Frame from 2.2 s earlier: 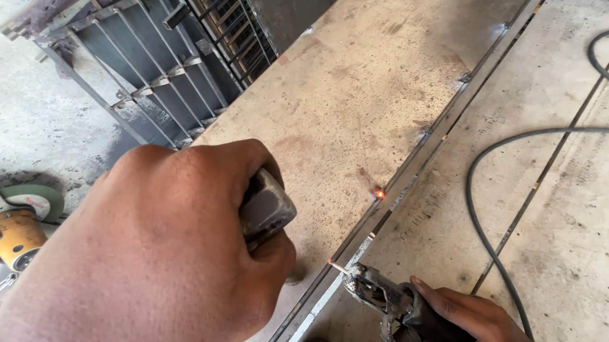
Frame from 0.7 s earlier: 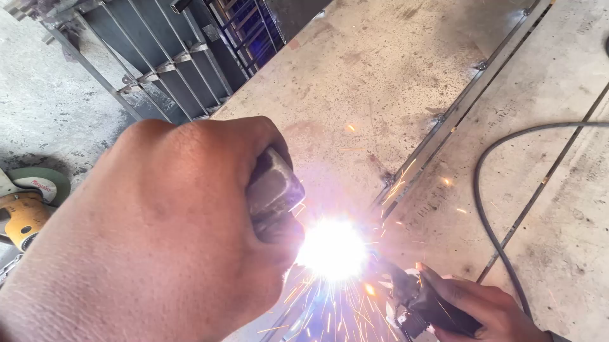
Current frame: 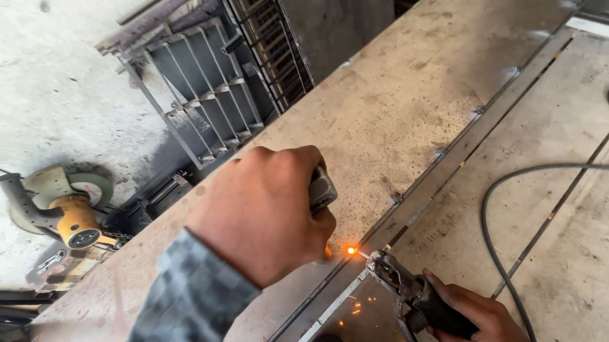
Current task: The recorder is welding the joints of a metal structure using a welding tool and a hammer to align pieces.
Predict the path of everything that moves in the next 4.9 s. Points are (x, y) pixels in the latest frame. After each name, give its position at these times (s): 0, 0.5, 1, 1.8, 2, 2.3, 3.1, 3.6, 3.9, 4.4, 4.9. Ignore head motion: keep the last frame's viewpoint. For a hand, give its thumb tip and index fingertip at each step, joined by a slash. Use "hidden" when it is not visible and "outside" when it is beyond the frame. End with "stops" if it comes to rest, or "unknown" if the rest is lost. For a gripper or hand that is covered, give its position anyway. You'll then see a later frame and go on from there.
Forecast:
hammer with steel head and wooden handle: (322, 193) (322, 186) (322, 188) (325, 183) (327, 184) (336, 182) (304, 224) (280, 197) (296, 194) (325, 192) (338, 187)
black welding electrode holder: (414, 290) (415, 292) (409, 290) (414, 293) (418, 296) (439, 288) (468, 259) (433, 263) (433, 279) (407, 281) (411, 285)
left hand: (313, 216)/(303, 193) (312, 206)/(302, 187) (311, 215)/(299, 194) (316, 200)/(305, 184) (318, 202)/(314, 187) (323, 206)/(313, 184) (335, 213)/(294, 168) (302, 243)/(268, 193) (281, 234)/(278, 208) (298, 229)/(295, 200) (317, 228)/(310, 193)
right hand: (435, 326)/(428, 271) (424, 322)/(420, 265) (423, 319)/(418, 268) (421, 322)/(419, 265) (421, 321)/(419, 265) (451, 323)/(455, 267) (475, 291)/(476, 234) (447, 293)/(441, 242) (450, 314)/(440, 254) (430, 315)/(413, 257) (430, 317)/(414, 259)

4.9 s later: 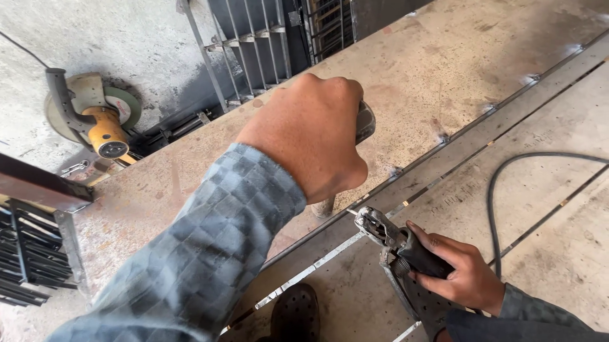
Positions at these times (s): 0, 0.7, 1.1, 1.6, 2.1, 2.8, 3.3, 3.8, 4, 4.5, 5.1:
hammer with steel head and wooden handle: (364, 124) (367, 124) (369, 119) (368, 120) (368, 118) (363, 116) (363, 116) (366, 115) (358, 118) (273, 125) (287, 134)
black welding electrode holder: (402, 247) (402, 249) (409, 249) (407, 247) (406, 246) (415, 251) (409, 246) (416, 247) (418, 244) (477, 175) (449, 249)
left hand: (337, 160)/(335, 128) (341, 157)/(338, 124) (344, 155)/(345, 122) (347, 153)/(340, 123) (341, 153)/(335, 120) (348, 155)/(336, 124) (339, 150)/(331, 117) (341, 151)/(337, 117) (332, 145)/(327, 117) (272, 162)/(262, 140) (268, 154)/(260, 147)
right hand: (414, 277)/(410, 223) (413, 280)/(410, 225) (418, 277)/(413, 223) (416, 276)/(415, 223) (416, 276)/(413, 223) (420, 276)/(417, 228) (420, 277)/(418, 223) (425, 271)/(417, 218) (428, 271)/(423, 216) (487, 196)/(472, 146) (447, 274)/(456, 239)

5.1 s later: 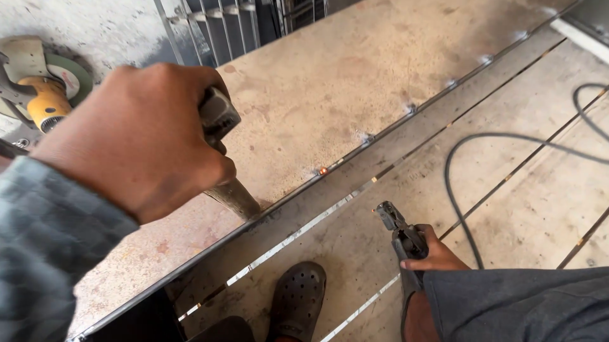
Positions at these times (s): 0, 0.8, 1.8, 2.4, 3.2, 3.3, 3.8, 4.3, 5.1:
hammer with steel head and wooden handle: (219, 119) (217, 110) (223, 102) (218, 114) (218, 145) (227, 141) (204, 94) (143, 82) (202, 112)
black welding electrode holder: (406, 239) (404, 246) (434, 219) (377, 235) (395, 204) (391, 204) (360, 231) (409, 178) (403, 189)
left hand: (196, 139)/(188, 133) (219, 148)/(201, 99) (218, 145)/(207, 111) (177, 143)/(189, 126) (218, 180)/(204, 166) (222, 171)/(210, 156) (225, 160)/(200, 130) (194, 140)/(176, 106) (234, 159)/(202, 140)
right hand: (404, 263)/(414, 229) (412, 282)/(418, 231) (487, 250)/(438, 205) (397, 267)/(393, 207) (405, 261)/(413, 188) (399, 258)/(408, 185) (390, 231)/(371, 211) (409, 232)/(426, 161) (405, 244)/(418, 173)

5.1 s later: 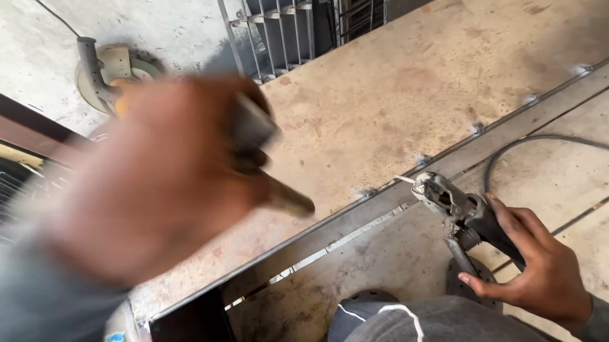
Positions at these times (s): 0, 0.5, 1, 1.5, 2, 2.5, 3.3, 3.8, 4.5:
hammer with steel head and wooden handle: (250, 138) (257, 188) (286, 191) (295, 190) (295, 192) (303, 192) stops
black welding electrode holder: (468, 216) (450, 232) (399, 265) (392, 265) stops
left hand: (285, 197)/(249, 170) (263, 218)/(251, 204) (254, 228)/(259, 205) (265, 230)/(265, 207) (263, 232)/(259, 210) (267, 233)/(268, 203) (277, 233)/(269, 207) (273, 232)/(272, 205) (273, 235)/(277, 206)
right hand: (465, 280)/(491, 199) (458, 292)/(477, 211) (414, 313)/(412, 243) (407, 317)/(404, 245) (407, 317)/(403, 240) (407, 322)/(406, 241) (405, 324)/(406, 243) (410, 317)/(405, 242) (408, 322)/(407, 245)

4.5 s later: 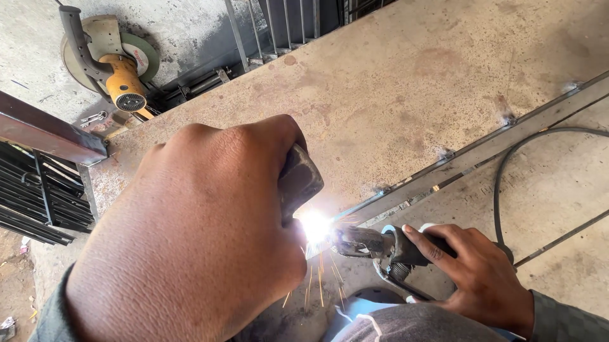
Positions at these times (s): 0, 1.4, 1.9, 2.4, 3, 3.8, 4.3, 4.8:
hammer with steel head and wooden handle: (299, 181) (288, 189) (283, 193) (285, 197) (212, 223) (148, 235) (166, 257) (174, 269)
black welding electrode holder: (395, 247) (402, 246) (398, 262) (401, 249) (408, 236) (388, 233) (338, 267) (338, 262)
left hand: (268, 223)/(272, 191) (264, 242)/(252, 193) (248, 234)/(250, 208) (255, 240)/(249, 204) (216, 243)/(204, 225) (156, 266)/(138, 255) (156, 292)/(149, 265) (143, 317)/(156, 260)
right hand: (411, 308)/(410, 230) (414, 298)/(412, 227) (414, 312)/(413, 241) (422, 307)/(422, 232) (428, 294)/(425, 223) (410, 288)/(405, 215) (371, 289)/(343, 255) (368, 304)/(351, 249)

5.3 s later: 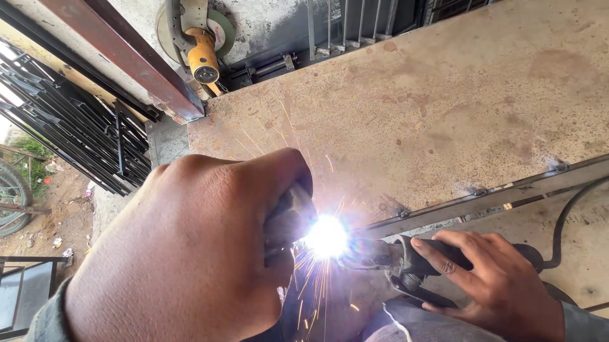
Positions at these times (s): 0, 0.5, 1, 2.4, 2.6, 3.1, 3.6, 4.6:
hammer with steel head and wooden handle: (288, 219) (286, 222) (290, 223) (256, 212) (156, 219) (167, 255) (152, 260) (156, 256)
black welding electrode holder: (402, 257) (403, 271) (405, 262) (419, 258) (429, 252) (433, 250) (460, 246) (457, 233)
left hand: (260, 257)/(278, 215) (262, 255)/(276, 213) (265, 263)/(278, 211) (259, 234)/(254, 213) (202, 238)/(181, 211) (206, 265)/(180, 234) (184, 276)/(145, 251) (190, 269)/(162, 236)
right hand: (426, 308)/(418, 242) (438, 296)/(417, 252) (428, 312)/(421, 250) (447, 316)/(436, 246) (455, 312)/(448, 241) (457, 306)/(456, 236) (475, 303)/(478, 225) (466, 296)/(475, 215)

